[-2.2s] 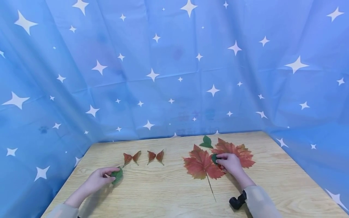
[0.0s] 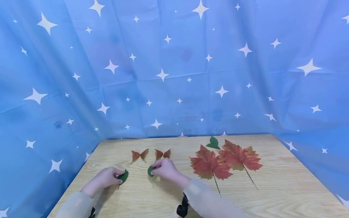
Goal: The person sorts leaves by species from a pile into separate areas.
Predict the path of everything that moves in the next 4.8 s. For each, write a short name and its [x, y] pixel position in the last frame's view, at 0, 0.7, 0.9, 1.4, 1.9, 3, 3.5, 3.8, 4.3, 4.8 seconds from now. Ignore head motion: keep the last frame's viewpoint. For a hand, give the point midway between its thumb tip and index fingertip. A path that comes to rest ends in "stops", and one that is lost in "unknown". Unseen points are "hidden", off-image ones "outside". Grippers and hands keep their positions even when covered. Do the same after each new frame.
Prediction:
small green leaf: [151, 171] [137, 177] stops
left hand: [128, 178] [127, 178] [127, 178] [127, 178] [131, 168] [211, 145] [217, 144] [219, 146] [214, 149] [211, 144]
right hand: [154, 170] [141, 179] [140, 179] [140, 178] [150, 169] [226, 140] [227, 140] [227, 139] [219, 141] [216, 145]

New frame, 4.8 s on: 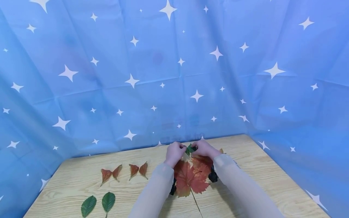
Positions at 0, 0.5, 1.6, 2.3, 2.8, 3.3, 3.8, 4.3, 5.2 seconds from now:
small green leaf: [188, 151] [181, 149] [179, 150] [179, 151] [178, 151] [176, 152] [178, 152] [173, 150] [141, 171]
small green leaf: [193, 148] [192, 149] [194, 147] [195, 152] [195, 152] [203, 173] [209, 187] stops
left hand: [190, 151] [185, 150] [184, 149] [184, 149] [183, 149] [182, 151] [184, 150] [181, 148] [147, 168]
right hand: [195, 151] [197, 152] [198, 146] [199, 150] [199, 150] [207, 171] [212, 185] stops

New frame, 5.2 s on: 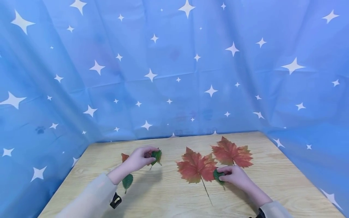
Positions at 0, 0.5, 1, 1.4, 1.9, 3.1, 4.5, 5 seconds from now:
small green leaf: [156, 157] [143, 175] [143, 179] stops
small green leaf: [219, 177] [219, 176] [219, 177] [219, 177] [218, 177] [171, 172] [154, 178] [155, 179]
left hand: [162, 155] [149, 172] [149, 178] [149, 179] [149, 179] [149, 180] [149, 179] [151, 173]
right hand: [222, 175] [222, 175] [222, 175] [222, 175] [222, 175] [175, 170] [157, 180] [161, 171]

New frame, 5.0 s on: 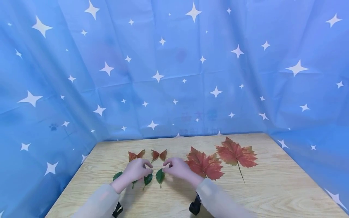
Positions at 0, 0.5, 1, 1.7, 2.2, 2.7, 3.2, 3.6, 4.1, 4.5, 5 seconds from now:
large red maple leaf: [204, 165] [204, 165] [204, 165] [204, 164] [211, 166] [215, 166] [205, 163] [202, 162] [202, 164] [205, 159] [199, 145]
left hand: [158, 171] [193, 172] [214, 184] [215, 189] [213, 189] [206, 184] [205, 182] [208, 176] [206, 175] [207, 169] [204, 159]
right hand: [167, 168] [204, 153] [241, 163] [246, 169] [246, 168] [247, 170] [248, 169] [246, 163] stops

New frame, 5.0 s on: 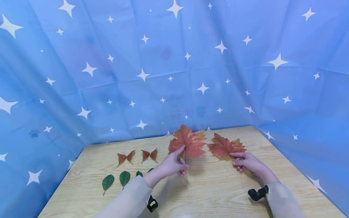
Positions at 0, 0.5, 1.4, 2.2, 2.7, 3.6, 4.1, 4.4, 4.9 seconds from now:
large red maple leaf: [187, 142] [182, 156] [180, 160] stops
large red-orange maple leaf: [226, 147] [226, 147] [226, 147] [226, 147] [226, 147] [226, 146] [226, 148] [223, 152] [222, 155]
left hand: [192, 156] [188, 167] [187, 171] [187, 165] [187, 161] [186, 166] unknown
right hand: [236, 158] [236, 158] [235, 158] [236, 158] [236, 158] [235, 157] [235, 158] [233, 163] [230, 168]

